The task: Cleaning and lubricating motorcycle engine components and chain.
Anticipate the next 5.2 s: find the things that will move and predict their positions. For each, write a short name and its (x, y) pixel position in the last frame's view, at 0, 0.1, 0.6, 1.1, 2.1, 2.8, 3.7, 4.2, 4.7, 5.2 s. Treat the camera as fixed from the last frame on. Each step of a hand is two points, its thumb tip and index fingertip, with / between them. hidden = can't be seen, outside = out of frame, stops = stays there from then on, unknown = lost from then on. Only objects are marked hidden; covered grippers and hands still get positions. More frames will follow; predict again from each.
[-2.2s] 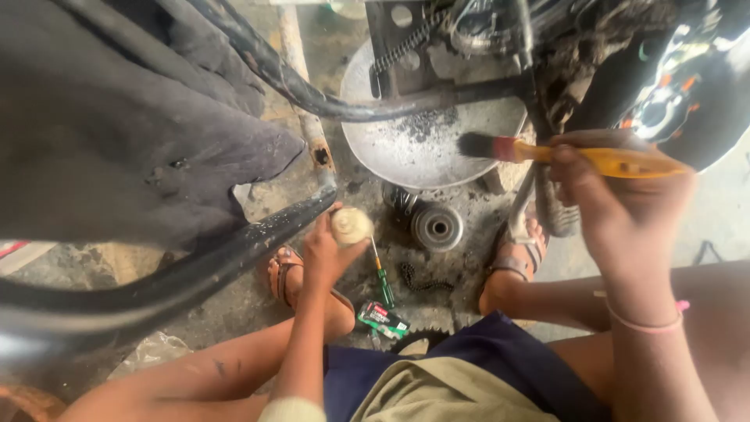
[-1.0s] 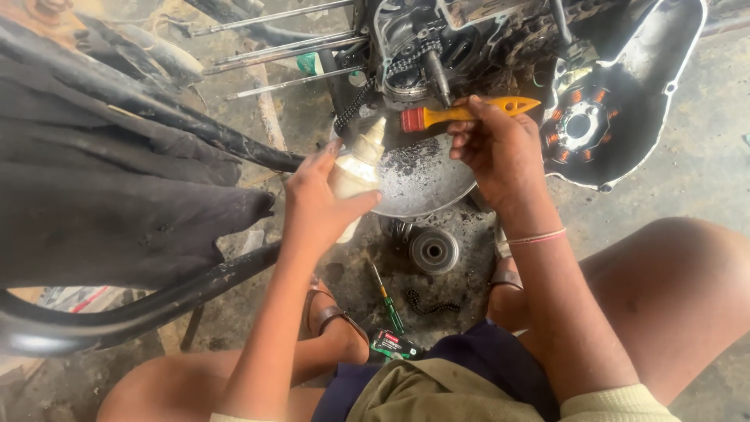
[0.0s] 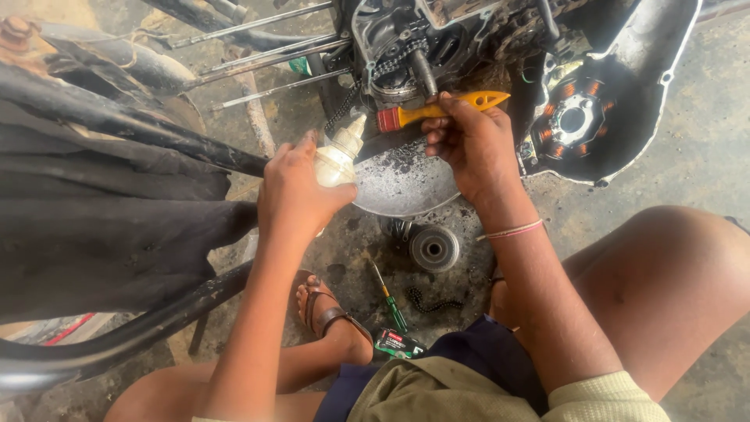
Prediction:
white plastic squeeze bottle with nozzle: (332, 168) (331, 167) (331, 161) (330, 151) (330, 149) (330, 148) (331, 143) (327, 142) (322, 140) (321, 139)
paintbrush with yellow handle and red band: (427, 111) (425, 111) (427, 110) (425, 114) (428, 113) (435, 110) (435, 106) (435, 107) (441, 106) (448, 105)
left hand: (353, 190)/(311, 136) (352, 191)/(309, 135) (349, 187)/(311, 126) (351, 173)/(311, 110) (348, 173)/(311, 107) (344, 176)/(313, 111) (341, 173)/(321, 116) (338, 174)/(316, 113) (331, 172)/(310, 113) (331, 168)/(311, 112)
right hand: (449, 98)/(435, 100) (448, 98)/(434, 100) (449, 98)/(435, 99) (446, 102)/(435, 105) (450, 101)/(436, 104) (456, 97)/(440, 101) (457, 94)/(443, 97) (457, 92)/(441, 97) (462, 91)/(447, 96) (468, 91)/(455, 97)

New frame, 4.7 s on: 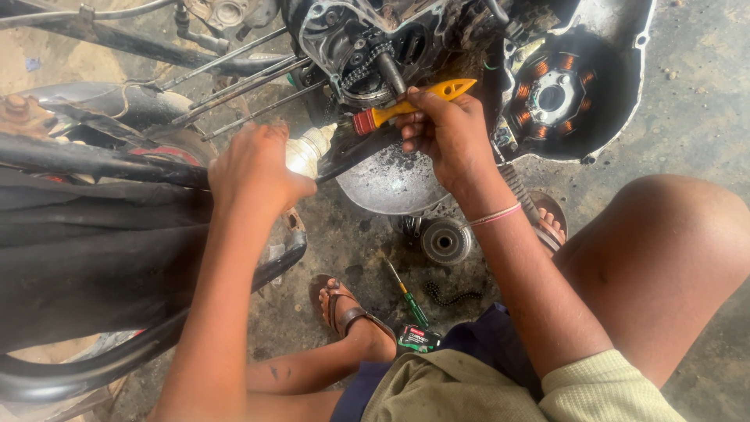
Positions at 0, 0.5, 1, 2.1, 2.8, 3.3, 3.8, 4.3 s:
white plastic squeeze bottle with nozzle: (295, 159) (295, 159) (306, 151) (307, 152) (306, 160) (300, 157) (278, 177) (249, 184)
paintbrush with yellow handle and red band: (401, 108) (408, 106) (406, 107) (403, 108) (405, 107) (406, 106) (392, 114) (354, 136)
left hand: (308, 188)/(281, 137) (308, 184)/(282, 136) (319, 180)/(292, 125) (320, 183)/(294, 127) (318, 190)/(294, 134) (310, 185)/(289, 139) (311, 196)/(253, 135) (288, 196)/(214, 149)
right hand: (417, 91)/(406, 98) (424, 90)/(413, 97) (422, 91)/(411, 99) (419, 91)/(407, 98) (420, 91)/(410, 97) (423, 89)/(411, 96) (389, 106)/(388, 114) (352, 137)/(351, 134)

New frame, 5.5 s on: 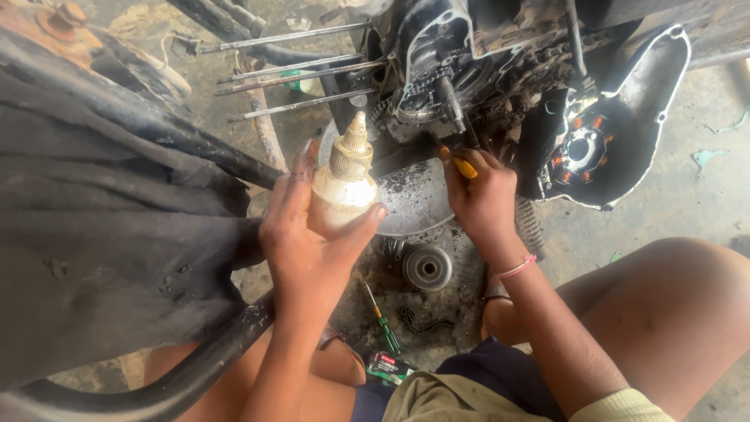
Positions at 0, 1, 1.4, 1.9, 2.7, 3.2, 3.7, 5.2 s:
white plastic squeeze bottle with nozzle: (342, 190) (352, 191) (353, 189) (349, 189) (358, 198) (356, 199) (358, 197) (344, 171)
paintbrush with yellow handle and red band: (455, 161) (457, 190) (467, 181) (396, 210) (415, 212) (415, 207) (414, 219) (465, 243)
left hand: (379, 209)/(315, 139) (382, 215)/(330, 144) (383, 214)/(329, 138) (382, 210)/(331, 139) (389, 216)/(341, 149) (387, 219)/(338, 151) (390, 218)/(341, 152) (338, 167)/(337, 147)
right hand: (441, 159)/(445, 152) (463, 187)/(466, 180) (459, 181)/(462, 171) (394, 218)/(391, 200) (408, 220)/(410, 207) (421, 213)/(417, 203) (413, 232)/(410, 222) (479, 271)/(459, 236)

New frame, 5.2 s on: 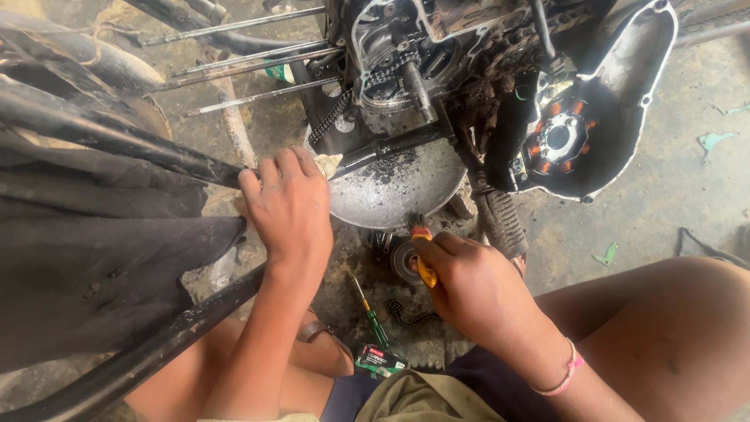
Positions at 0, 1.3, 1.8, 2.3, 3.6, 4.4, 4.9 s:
white plastic squeeze bottle with nozzle: (299, 178) (317, 172) (326, 167) (331, 164) (349, 155) (351, 154) (339, 157)
paintbrush with yellow handle and red band: (423, 251) (423, 257) (425, 258) (424, 259) (420, 282) stops
left hand: (292, 174)/(290, 154) (326, 162)/(324, 137) (335, 156)/(333, 130) (340, 156)/(340, 127) (369, 143)/(366, 121) (368, 145)/(368, 123) (356, 142)/(351, 127)
right hand: (438, 280)/(417, 244) (438, 288)/(417, 252) (437, 291)/(418, 255) (436, 290)/(414, 252) (422, 314)/(416, 296) stops

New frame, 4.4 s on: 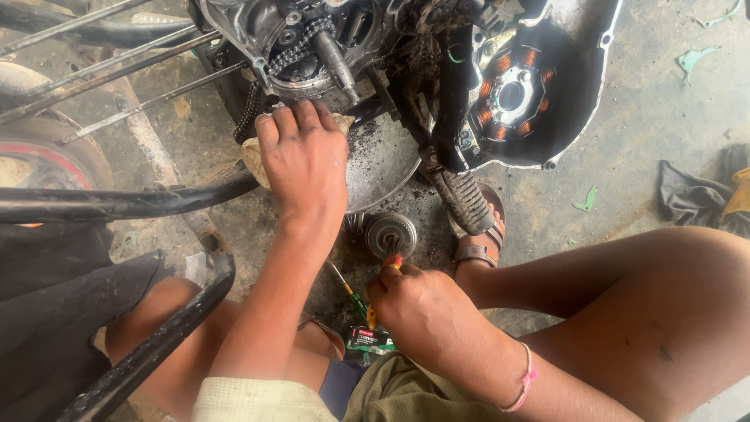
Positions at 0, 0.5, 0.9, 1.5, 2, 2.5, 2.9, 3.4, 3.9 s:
white plastic squeeze bottle with nozzle: (293, 148) (279, 153) (270, 161) (254, 168) (253, 130) (214, 129) (225, 104) (249, 76) (230, 5)
paintbrush with yellow handle and red band: (387, 277) (386, 277) (383, 279) (377, 285) (374, 291) (341, 315) (335, 339) (315, 367) (309, 377)
left hand: (310, 134)/(305, 108) (295, 133)/(286, 116) (284, 143)/(276, 123) (264, 157)/(255, 129) (244, 127)/(231, 85) (235, 91)/(227, 62) (282, 80)/(275, 61) (306, 101)/(292, 76) (289, 82)/(309, 61)
right hand: (394, 312)/(386, 297) (390, 311)/(386, 298) (386, 312)/(384, 299) (383, 318)/(380, 305) (382, 327)/(377, 319) (344, 362)/(347, 344) (340, 397)/(343, 378) outside/(319, 408) outside

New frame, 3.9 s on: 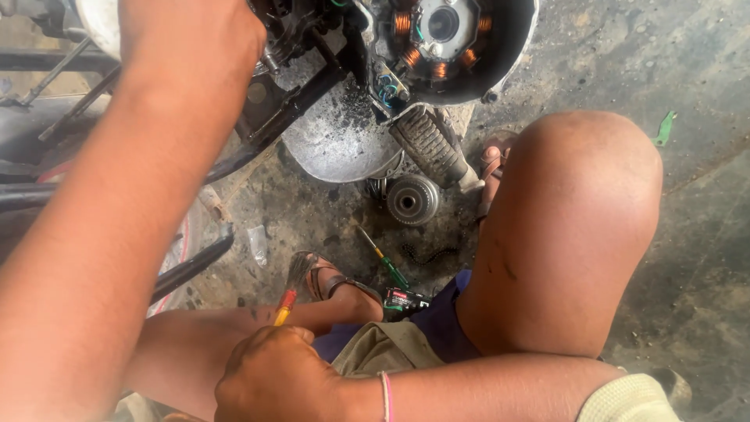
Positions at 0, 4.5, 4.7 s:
white plastic squeeze bottle with nozzle: (117, 18) (173, 9) (197, 8)
paintbrush with yellow handle and red band: (278, 325) (284, 318) (290, 315)
left hand: (195, 68)/(216, 45) (113, 27)/outside (178, 50)/(171, 10)

